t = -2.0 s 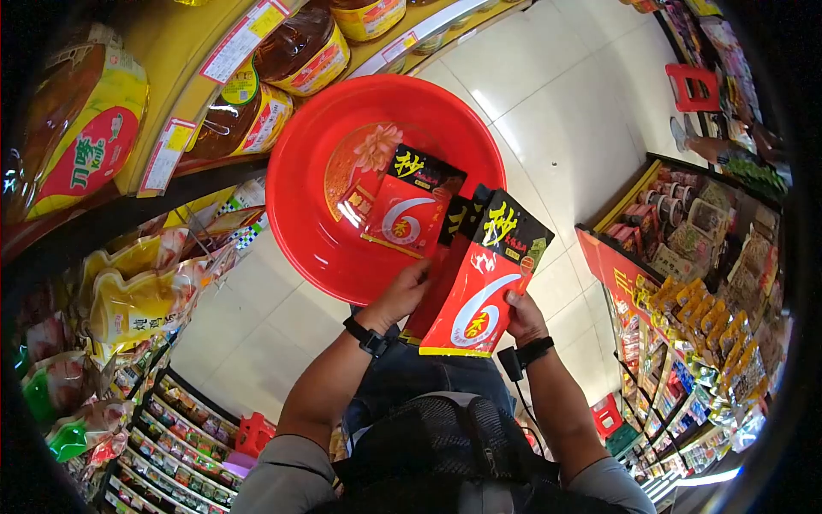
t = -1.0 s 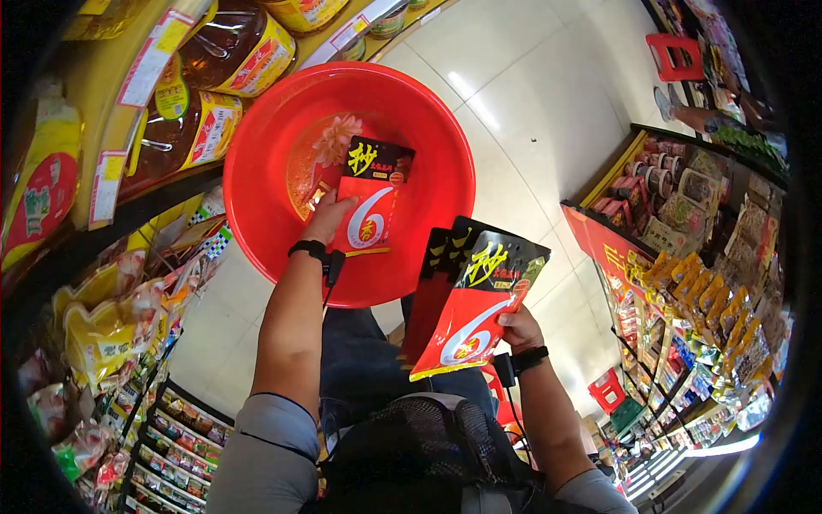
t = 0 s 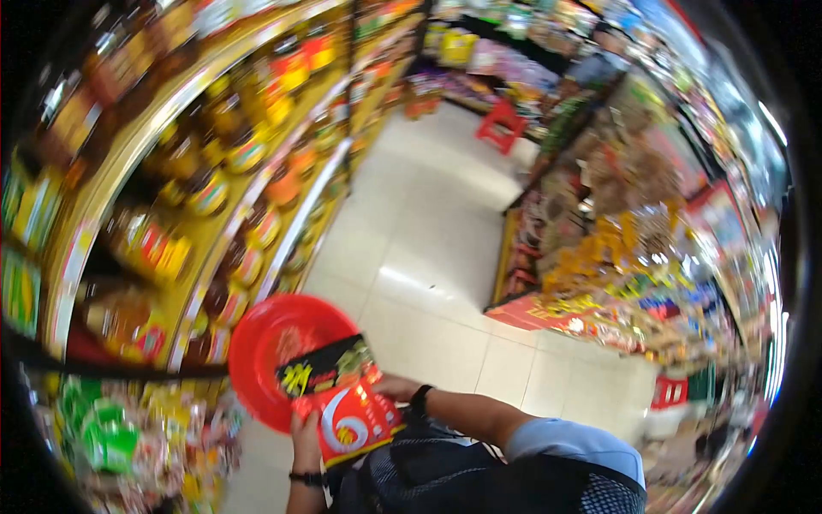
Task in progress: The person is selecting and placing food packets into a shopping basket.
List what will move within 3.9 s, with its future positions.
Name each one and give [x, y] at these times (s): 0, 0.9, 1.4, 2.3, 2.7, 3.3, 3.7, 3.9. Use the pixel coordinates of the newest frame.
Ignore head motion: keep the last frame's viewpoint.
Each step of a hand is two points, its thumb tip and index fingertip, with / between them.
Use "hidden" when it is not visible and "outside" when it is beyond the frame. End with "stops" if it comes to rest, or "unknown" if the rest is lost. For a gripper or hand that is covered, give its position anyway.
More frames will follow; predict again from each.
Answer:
red and black seasoning packet (front of bunch): [349, 433] outside outside outside hidden hidden outside outside
left hand: [322, 402]/[319, 389] outside outside unknown
right hand: [373, 385]/[363, 378] [301, 507]/[297, 502] outside outside outside outside outside outside

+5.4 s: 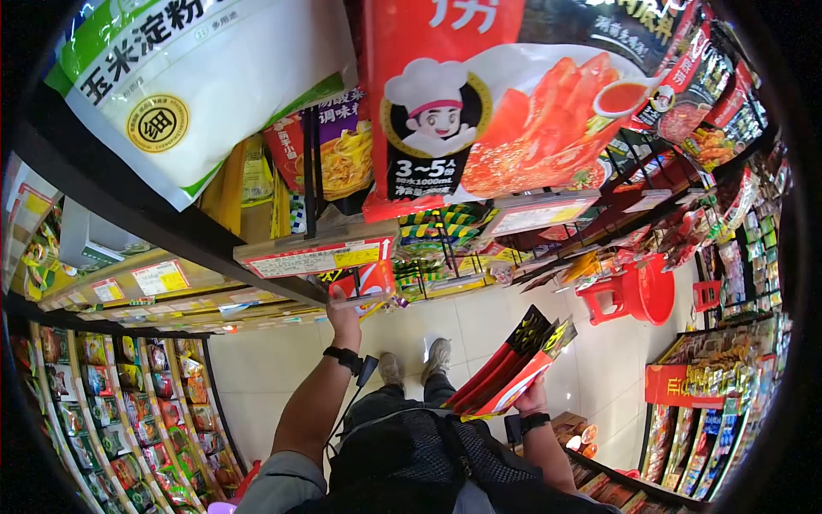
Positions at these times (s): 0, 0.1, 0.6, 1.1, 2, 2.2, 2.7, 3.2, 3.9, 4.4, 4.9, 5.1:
red and black seasoning packet (front of bunch): [516, 370] [521, 370] [533, 389] [521, 374] [487, 369] [479, 371] [476, 370] [471, 369] [492, 373] stops
red and black seasoning packet: [363, 280] [365, 276] hidden hidden [361, 226] [361, 226] [361, 226] [361, 226] hidden hidden hidden hidden
red and black seasoning packet: hidden hidden hidden hidden hidden hidden [463, 371] [432, 361] [368, 353] [371, 336] [369, 288] hidden
left hand: [338, 282]/[343, 283] [334, 272]/[339, 271] [345, 241]/[344, 234] [345, 263]/[343, 254] [462, 354]/[472, 361] [450, 345]/[462, 359] [431, 354]/[436, 360] [410, 343]/[420, 342] [351, 344]/[354, 337] [353, 325]/[358, 319] [349, 282]/[348, 281] [349, 258]/[340, 252]
right hand: [542, 363]/[522, 354] [545, 368]/[525, 357] [556, 392]/[538, 379] [542, 376]/[525, 366] [503, 369]/[490, 355] [497, 370]/[482, 358] [493, 377]/[480, 366] [487, 377]/[476, 363] [507, 379]/[496, 369] [503, 376]/[493, 365] [503, 376]/[494, 364] [508, 381]/[499, 369]

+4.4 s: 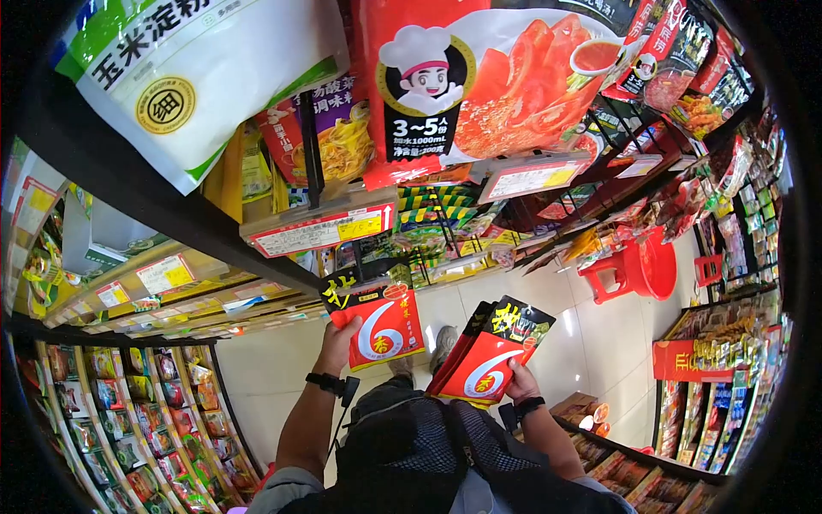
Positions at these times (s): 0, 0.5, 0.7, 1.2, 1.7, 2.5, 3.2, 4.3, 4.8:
red and black seasoning packet (front of bunch): [497, 352] [498, 352] [502, 355] [525, 364] [525, 361] [512, 358] [472, 350] [493, 357] [488, 364]
red and black seasoning packet: [378, 320] [373, 274] hidden hidden hidden [364, 211] [364, 211] hidden hidden
left hand: [359, 314]/[364, 307] [351, 272]/[351, 271] [350, 249]/[341, 244] [366, 224]/[354, 222] [358, 218]/[342, 213] [388, 303]/[388, 295] [448, 347]/[452, 343] [353, 339]/[358, 333] [358, 334]/[362, 329]
right hand: [512, 356]/[501, 346] [512, 355]/[502, 345] [517, 360]/[507, 349] [535, 371]/[528, 363] [536, 367]/[528, 358] [526, 362]/[518, 352] [493, 351]/[477, 339] [506, 364]/[503, 353] [498, 371]/[495, 360]

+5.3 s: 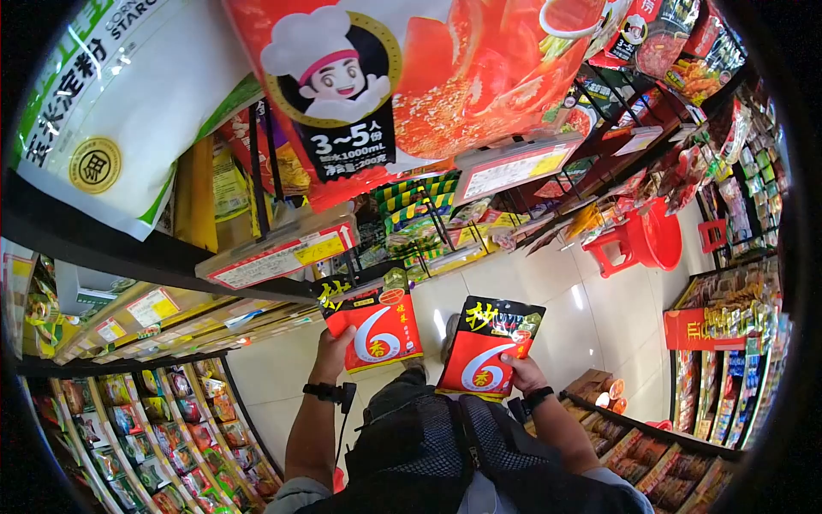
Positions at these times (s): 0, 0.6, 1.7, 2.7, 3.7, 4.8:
red and black seasoning packet (front of bunch): [491, 348] [491, 345] [515, 363] [461, 350] [456, 345] [475, 349]
red and black seasoning packet: hidden hidden hidden hidden [390, 353] [370, 332]
left hand: [354, 325]/[357, 316] [352, 319]/[355, 312] [343, 231]/[355, 237] [419, 329]/[447, 336] [374, 333]/[381, 332] [340, 320]/[352, 317]
right hand: [504, 353]/[500, 341] [504, 350]/[501, 337] [526, 370]/[523, 360] [484, 342]/[472, 331] [473, 342]/[464, 336] [490, 347]/[483, 342]

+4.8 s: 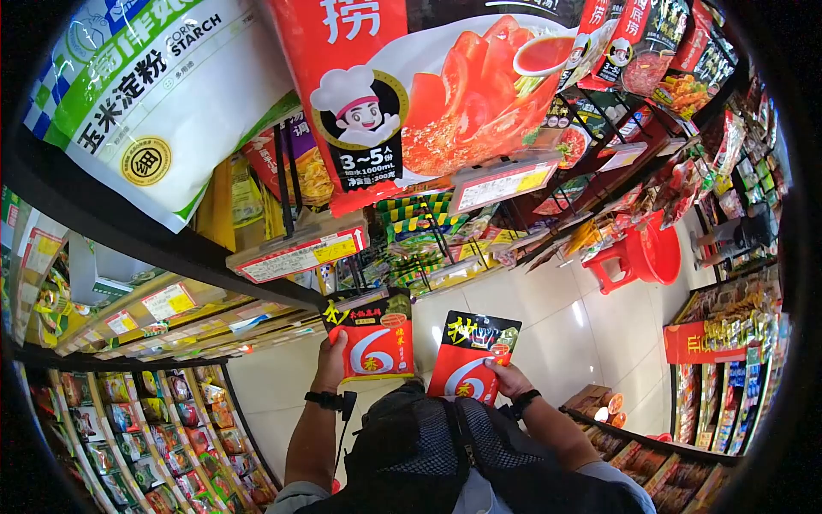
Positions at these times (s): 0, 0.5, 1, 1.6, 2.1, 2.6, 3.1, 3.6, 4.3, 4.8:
red and black seasoning packet (front of bunch): [473, 360] [471, 362] [468, 362] [487, 368] [465, 350] [419, 357] [383, 333] [381, 327] [379, 321] [362, 270]
red and black seasoning packet: [372, 337] [372, 327] [368, 313] [363, 271] [360, 235] [360, 235] [360, 235] [360, 235] hidden hidden
left hand: [343, 327]/[355, 326] [342, 316]/[352, 313] [341, 305]/[351, 305] [340, 250]/[338, 238] [417, 338]/[423, 333] [404, 351]/[408, 339] [360, 317]/[361, 309] [360, 315]/[359, 304] [357, 307]/[355, 299] [353, 280]/[351, 277]
right hand: [487, 358]/[481, 353] [486, 360]/[480, 354] [482, 360]/[477, 355] [502, 370]/[497, 365] [482, 349]/[475, 341] [439, 349]/[430, 350] [501, 358]/[496, 364] [498, 380]/[501, 383] [498, 374]/[500, 377] [497, 374]/[499, 376]

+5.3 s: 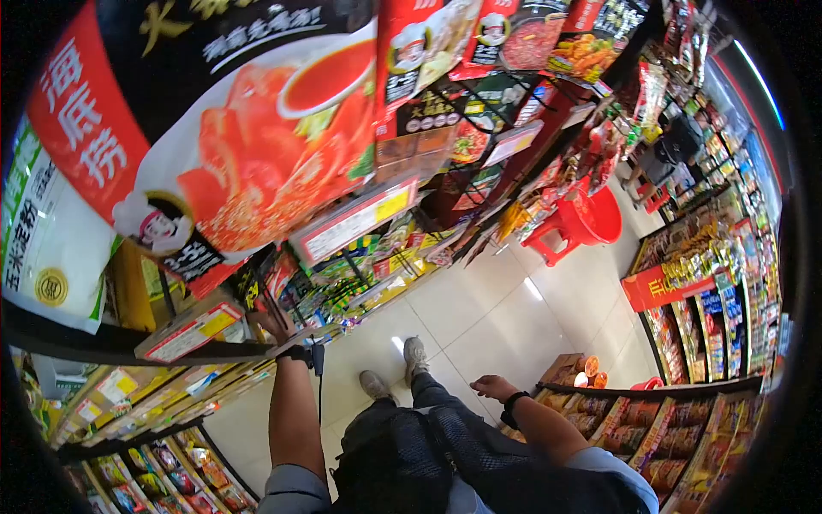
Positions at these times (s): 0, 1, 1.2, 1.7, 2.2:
left hand: [286, 284]/[282, 279] [317, 350]/[313, 349] [325, 420]/[320, 418] [316, 419]/[312, 419] [335, 420]/[330, 419]
right hand: [471, 380]/[474, 383] [468, 376]/[471, 377] [495, 383]/[497, 389] [444, 364]/[448, 361] [496, 373]/[499, 375]

